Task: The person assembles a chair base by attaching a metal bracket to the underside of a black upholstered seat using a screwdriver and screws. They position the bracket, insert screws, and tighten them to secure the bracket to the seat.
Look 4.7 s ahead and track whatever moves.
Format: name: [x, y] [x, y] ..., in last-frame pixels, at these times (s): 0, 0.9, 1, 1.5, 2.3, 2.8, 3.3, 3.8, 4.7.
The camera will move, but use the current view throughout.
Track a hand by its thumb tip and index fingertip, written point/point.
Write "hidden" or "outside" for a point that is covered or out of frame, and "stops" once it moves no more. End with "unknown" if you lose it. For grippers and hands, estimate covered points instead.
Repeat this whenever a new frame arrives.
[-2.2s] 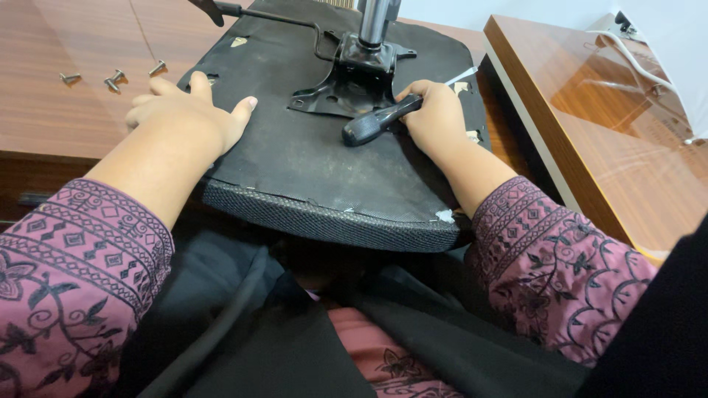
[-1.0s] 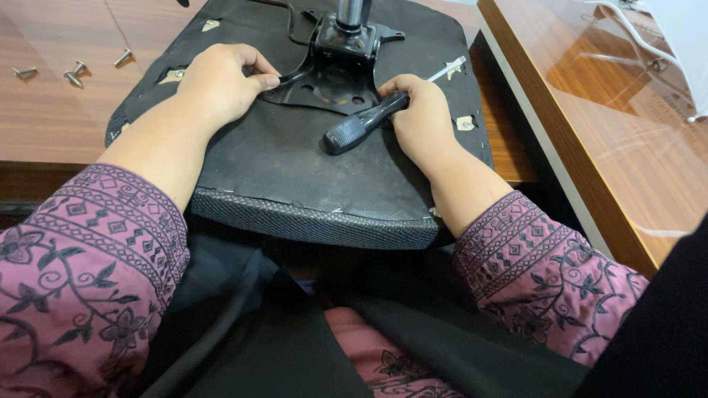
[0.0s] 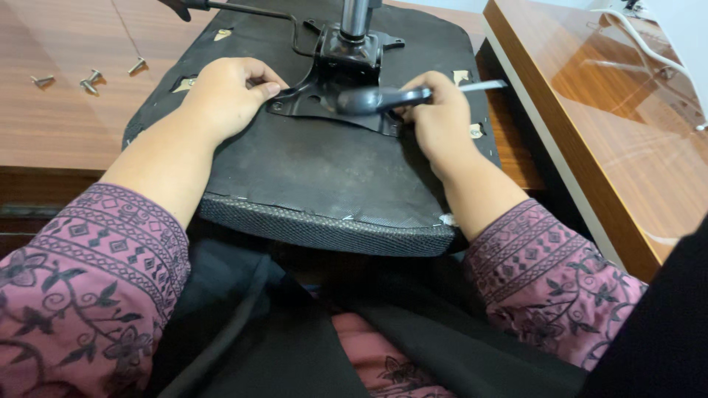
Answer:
black-handled screwdriver: [407, 97] [423, 95] [423, 94] [418, 97] [416, 97] [407, 108] stops
right hand: [408, 110]/[401, 93] [413, 99]/[424, 89] [414, 99]/[423, 91] [409, 103]/[420, 99] [409, 102]/[416, 99] [394, 117]/[408, 103] [394, 110]/[408, 101] [395, 112]/[408, 100] [394, 120]/[408, 107]

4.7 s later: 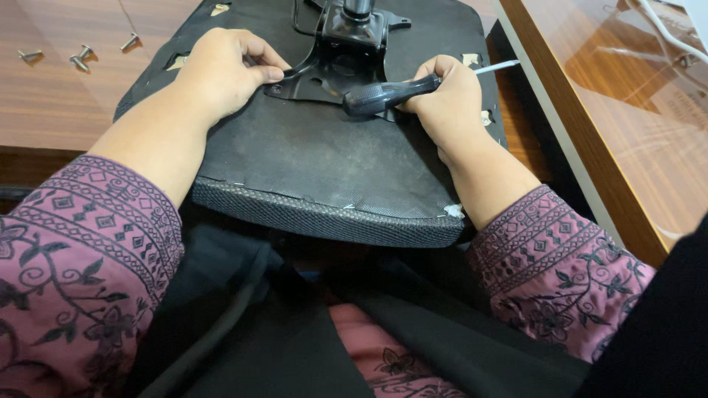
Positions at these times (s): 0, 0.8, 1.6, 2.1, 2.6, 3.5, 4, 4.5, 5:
black-handled screwdriver: [417, 88] [420, 84] [417, 83] [411, 70] [490, 75] [468, 45] [389, 24] outside outside
silver screw: [131, 42] [131, 42] [131, 42] [131, 42] [131, 42] [274, 74] [287, 86] stops
black metal bracket with cylinder and lever: [350, 51] [350, 47] [349, 49] [351, 49] [375, 41] stops
left hand: [279, 75]/[280, 66] [276, 73]/[277, 66] [278, 74]/[279, 66] [280, 63]/[274, 61] [108, 46]/[104, 24] [271, 61]/[264, 51] [289, 79]/[283, 66] [296, 77]/[288, 69] [296, 77]/[292, 63]
right hand: [400, 103]/[415, 89] [410, 98]/[418, 85] [401, 94]/[414, 84] [393, 66]/[417, 64] [444, 33]/[400, 74] [402, 57]/[381, 72] [361, 39]/[355, 60] outside/[308, 8] outside/[299, 15]

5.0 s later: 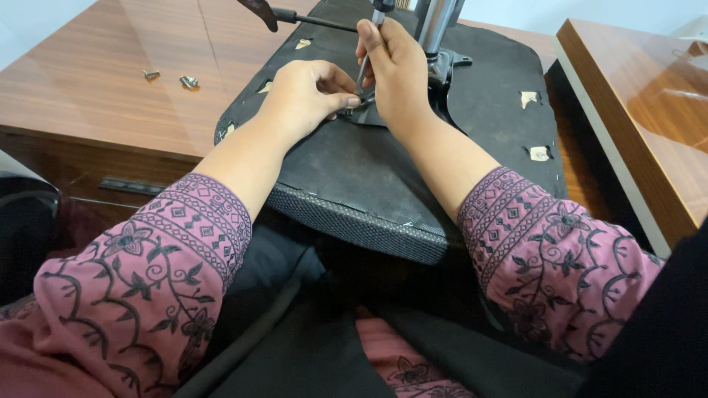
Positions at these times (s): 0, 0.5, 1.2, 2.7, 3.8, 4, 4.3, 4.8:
black-handled screwdriver: [377, 18] [347, 20] [358, 37] [354, 36] [352, 41] [351, 42] [356, 39] [357, 42]
left hand: [354, 102]/[351, 90] [357, 99]/[351, 84] [354, 95]/[351, 87] [345, 79]/[351, 77] [353, 90]/[347, 77] [354, 90]/[347, 80] [353, 92]/[342, 83] [350, 94]/[343, 86]
right hand: [365, 23]/[362, 50] [334, 38]/[357, 53] [347, 53]/[347, 45] [345, 54]/[348, 46] [343, 58]/[347, 53] [343, 57]/[346, 50] [353, 46]/[350, 32] [355, 45]/[350, 31]

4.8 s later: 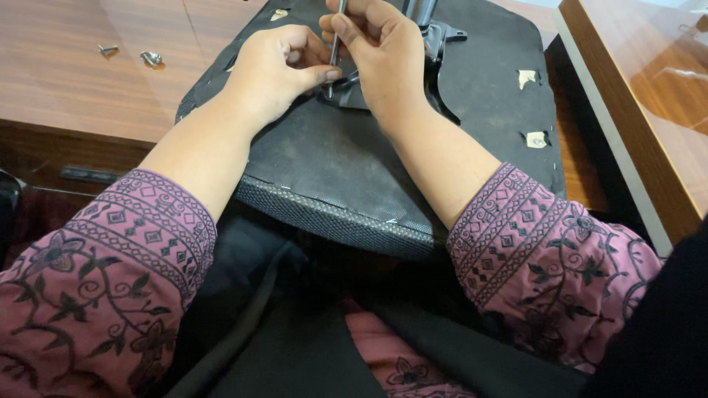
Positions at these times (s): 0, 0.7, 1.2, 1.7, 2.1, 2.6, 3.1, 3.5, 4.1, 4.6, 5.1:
black-handled screwdriver: [340, 15] [336, 6] [341, 14] [337, 18] [328, 19] [332, 10] outside outside outside outside outside
right hand: [338, 19]/[332, 3] [324, 24]/[335, 21] [331, 25]/[336, 12] [320, 30]/[333, 21] [318, 31]/[326, 20] [323, 29]/[328, 20] [322, 35]/[322, 15] [326, 35]/[326, 13] [325, 51]/[329, 42] [321, 56]/[332, 48] [330, 49]/[347, 45]

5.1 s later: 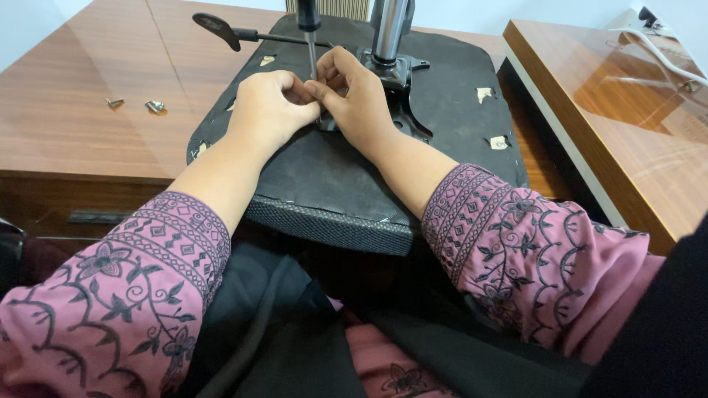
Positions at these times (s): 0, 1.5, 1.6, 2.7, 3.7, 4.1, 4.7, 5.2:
black-handled screwdriver: [310, 29] [318, 35] [317, 35] [316, 32] [316, 31] [318, 31] [322, 24] [332, 30]
left hand: [317, 106]/[306, 99] [324, 111]/[324, 97] [325, 111]/[318, 91] [324, 110]/[319, 92] [320, 111]/[315, 95] [321, 110]/[313, 94] [317, 101]/[315, 95] [305, 98]/[310, 93]
right hand: [311, 84]/[325, 80] [328, 83]/[329, 72] [328, 84]/[329, 73] [329, 81]/[329, 72] [329, 80]/[329, 71] [329, 79]/[329, 70] [317, 67]/[320, 50] [318, 60]/[321, 40]

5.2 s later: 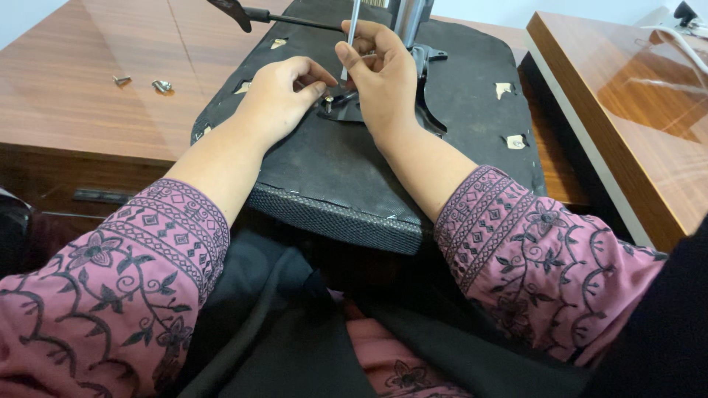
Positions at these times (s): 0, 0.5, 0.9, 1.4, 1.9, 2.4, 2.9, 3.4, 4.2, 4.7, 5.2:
black-handled screwdriver: [355, 15] [338, 19] [335, 20] [328, 21] [322, 16] [320, 14] [321, 12] [332, 18] stops
left hand: [322, 86]/[328, 81] [321, 84]/[323, 79] [317, 75]/[321, 76] [287, 19]/[314, 35] [327, 21]/[335, 10] [322, 29]/[334, 12] [322, 28]/[334, 19] [340, 48]/[339, 24] [339, 87]/[338, 10] stops
right hand: [338, 47]/[344, 25] [322, 61]/[328, 35] [321, 65]/[326, 41] [318, 69]/[321, 47] [318, 68]/[318, 43] [315, 67]/[319, 63] [315, 67]/[317, 65] [323, 71]/[327, 62] [319, 65]/[328, 66] stops

